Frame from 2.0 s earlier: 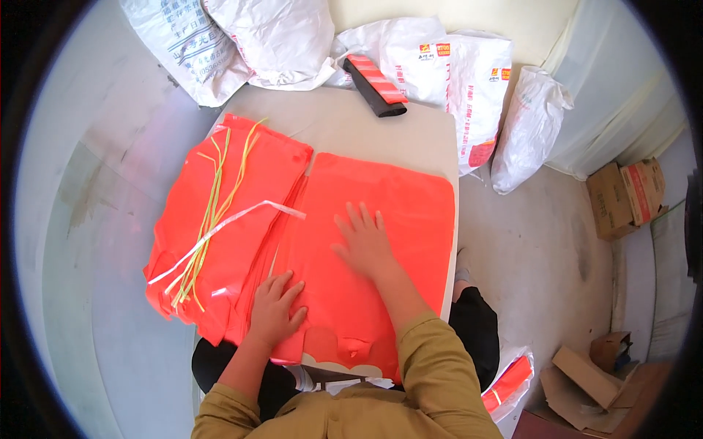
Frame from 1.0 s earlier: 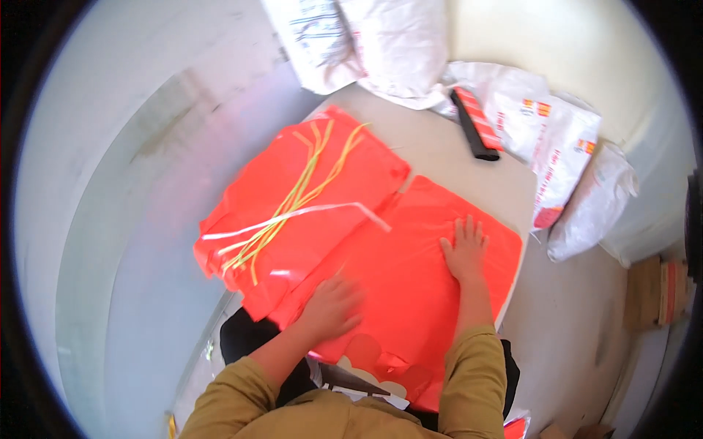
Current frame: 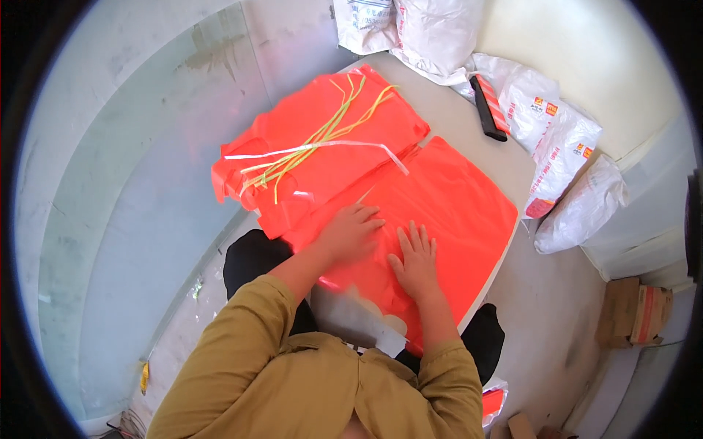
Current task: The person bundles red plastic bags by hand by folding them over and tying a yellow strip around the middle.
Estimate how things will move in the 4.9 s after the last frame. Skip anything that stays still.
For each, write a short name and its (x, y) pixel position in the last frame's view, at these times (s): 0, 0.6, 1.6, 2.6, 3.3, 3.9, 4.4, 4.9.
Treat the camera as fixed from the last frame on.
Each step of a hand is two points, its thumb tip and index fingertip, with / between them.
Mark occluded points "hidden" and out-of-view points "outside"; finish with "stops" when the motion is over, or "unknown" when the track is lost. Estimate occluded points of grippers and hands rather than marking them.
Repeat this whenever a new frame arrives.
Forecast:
left hand: (371, 244)/(380, 222) (336, 269)/(334, 250) (330, 267)/(323, 246) (390, 283)/(401, 264) (379, 277)/(392, 263) stops
right hand: (389, 260)/(398, 233) (393, 304)/(401, 285) (393, 298)/(400, 279) (407, 271)/(415, 256) (419, 278)/(417, 262) (444, 331)/(454, 316) (420, 350)/(432, 338) (423, 355)/(420, 350)

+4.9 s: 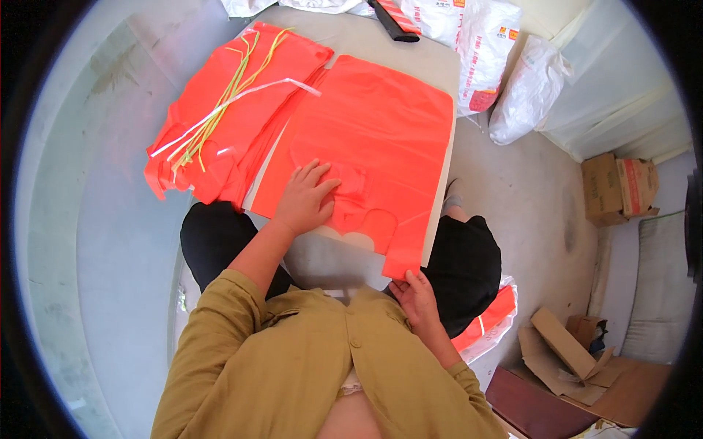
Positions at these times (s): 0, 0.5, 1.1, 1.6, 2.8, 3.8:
left hand: (328, 201)/(336, 182) (330, 202)/(339, 183) (330, 205)/(341, 186) (329, 206)/(339, 187) (335, 201)/(342, 194) (341, 190)/(336, 185)
right hand: (408, 271)/(403, 267) (409, 238)/(410, 234) (370, 181)/(368, 182) (361, 196)/(358, 180) (364, 195)/(356, 184) (362, 188)/(362, 184)

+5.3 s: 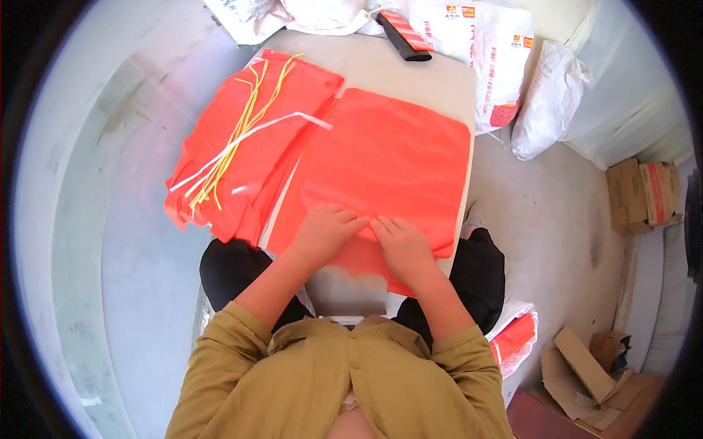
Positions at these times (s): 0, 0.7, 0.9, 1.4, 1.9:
stack of red plastic bags: (379, 176) (380, 190) stops
left hand: (347, 235)/(363, 220) (329, 228)/(327, 211) (327, 219)/(322, 204) stops
right hand: (384, 243)/(377, 224) (399, 226)/(399, 226) (400, 223)/(402, 220) (437, 270)/(437, 250) (424, 262)/(425, 245)

